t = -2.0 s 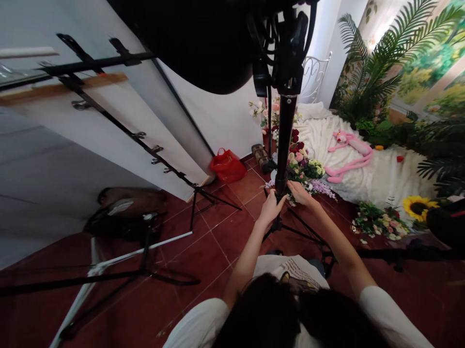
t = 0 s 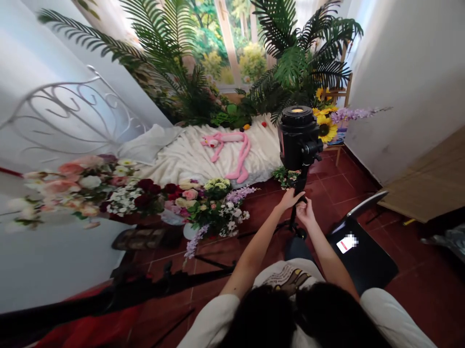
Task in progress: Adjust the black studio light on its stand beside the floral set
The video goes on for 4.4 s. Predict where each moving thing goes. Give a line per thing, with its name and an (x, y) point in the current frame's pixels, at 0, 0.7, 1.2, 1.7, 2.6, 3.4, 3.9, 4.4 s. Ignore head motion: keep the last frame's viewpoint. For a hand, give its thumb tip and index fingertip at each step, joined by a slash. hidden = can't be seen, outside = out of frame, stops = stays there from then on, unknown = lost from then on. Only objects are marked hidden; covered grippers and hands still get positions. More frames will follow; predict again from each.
black cylindrical LED studio light on stand: (299, 138) (300, 139) (299, 134) (303, 62) (316, 59) (316, 63) (274, 214) (274, 214)
left hand: (304, 192)/(301, 193) (303, 193)/(301, 193) (299, 197)/(301, 190) (306, 191)/(303, 187) (308, 182)/(305, 187) (308, 182)/(305, 186) (281, 227)/(279, 226) (206, 287)/(205, 288)
right hand: (305, 195)/(307, 204) (303, 199)/(308, 195) (295, 188)/(296, 189) (294, 156)/(296, 160) (306, 201)/(308, 206) (302, 202)/(309, 207) (302, 216)/(307, 218) (238, 230)/(242, 235)

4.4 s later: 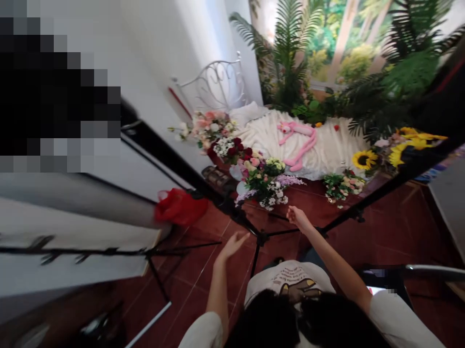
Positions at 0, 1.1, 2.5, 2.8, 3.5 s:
black dome-reflector studio light on stand: (134, 126) (181, 104) (163, 96) (160, 95) (150, 98)
left hand: (251, 233)/(248, 234) (242, 214)/(234, 214) (226, 208)/(225, 201) (223, 207)/(226, 200) (207, 194)/(221, 192)
right hand: (289, 207)/(290, 213) (243, 205)/(237, 204) (216, 192)/(211, 186) (239, 201)/(234, 203) (229, 203)/(238, 202)

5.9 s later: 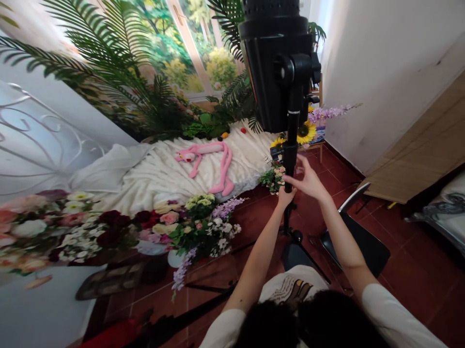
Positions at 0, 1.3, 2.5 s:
black cylindrical LED studio light on stand: (278, 70) (278, 149) (279, 150)
left hand: (296, 188)/(290, 192) (297, 196)/(294, 194) (290, 209)/(288, 206)
right hand: (284, 180)/(292, 156) (285, 194)/(288, 188) (296, 208)/(297, 208)

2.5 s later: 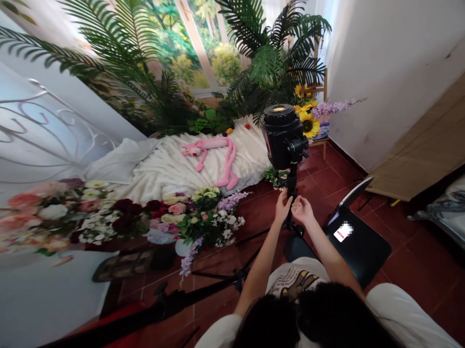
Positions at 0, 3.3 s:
black dome-reflector studio light on stand: (167, 306) outside
black cylindrical LED studio light on stand: (284, 136) (265, 168)
left hand: (292, 199)/(290, 196) (173, 290)/(165, 293)
right hand: (299, 198)/(299, 198) (125, 339)/(122, 322)

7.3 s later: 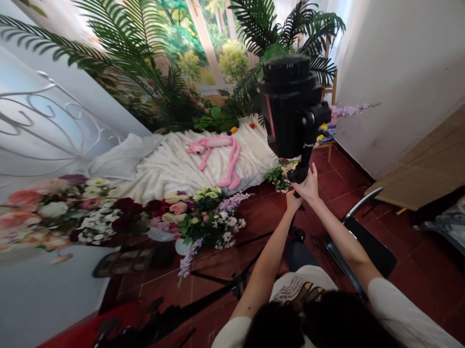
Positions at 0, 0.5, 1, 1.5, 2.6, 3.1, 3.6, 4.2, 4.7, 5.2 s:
black dome-reflector studio light on stand: (163, 317) (163, 317) (163, 317) (163, 317) (163, 317) hidden hidden outside hidden hidden
black cylindrical LED studio light on stand: (291, 106) (296, 82) (295, 79) (296, 79) hidden hidden hidden hidden hidden hidden
right hand: (291, 178)/(296, 166) (290, 169)/(298, 157) (304, 207)/(307, 213) (303, 209)/(310, 214) (251, 243)/(252, 246) (155, 300)/(148, 297) (133, 308)/(132, 305) (178, 309)/(168, 311) outside/(127, 346) outside

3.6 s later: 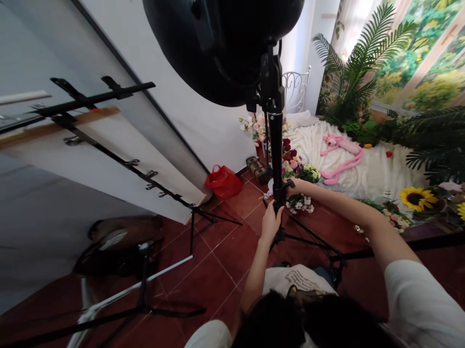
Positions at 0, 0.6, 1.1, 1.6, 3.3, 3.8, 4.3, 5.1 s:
black dome-reflector studio light on stand: (274, 104) (274, 107) (277, 94) (277, 94) (272, 93) (269, 97) (298, 210) (298, 210)
black cylindrical LED studio light on stand: (432, 243) (432, 243) (432, 243) (432, 243) (432, 243) (432, 243) (432, 243) outside
left hand: (282, 208)/(277, 200) (282, 208)/(276, 201) (283, 210)/(276, 197) (288, 182)/(283, 190) unknown
right hand: (280, 187)/(282, 185) (288, 208)/(286, 204) (268, 192)/(274, 197) (284, 176)/(278, 173) (282, 192)/(284, 188) (301, 197)/(299, 200) (373, 251)/(367, 251) (403, 254)/(401, 267)

